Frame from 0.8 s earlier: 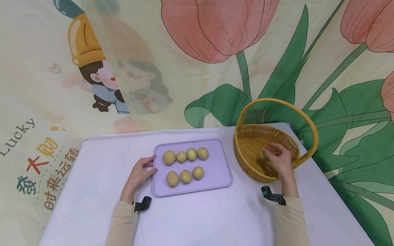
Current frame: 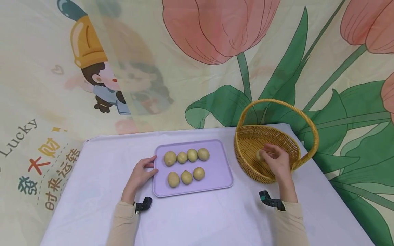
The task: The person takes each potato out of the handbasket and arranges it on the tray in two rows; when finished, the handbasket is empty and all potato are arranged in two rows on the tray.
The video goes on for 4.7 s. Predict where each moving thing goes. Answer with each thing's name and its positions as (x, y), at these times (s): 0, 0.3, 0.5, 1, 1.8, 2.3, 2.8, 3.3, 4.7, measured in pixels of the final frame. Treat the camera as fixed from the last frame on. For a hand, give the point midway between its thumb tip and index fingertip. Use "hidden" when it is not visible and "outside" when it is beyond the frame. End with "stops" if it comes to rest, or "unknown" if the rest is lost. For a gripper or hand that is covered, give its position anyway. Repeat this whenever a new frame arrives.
small yellow potato: (261, 155) (260, 155) (260, 155) (259, 157) (246, 158) (228, 163) (222, 167) (218, 170) (214, 173)
right hand: (262, 148) (262, 148) (262, 148) (261, 150) (246, 151) (228, 157) (220, 162) (217, 165) (213, 167)

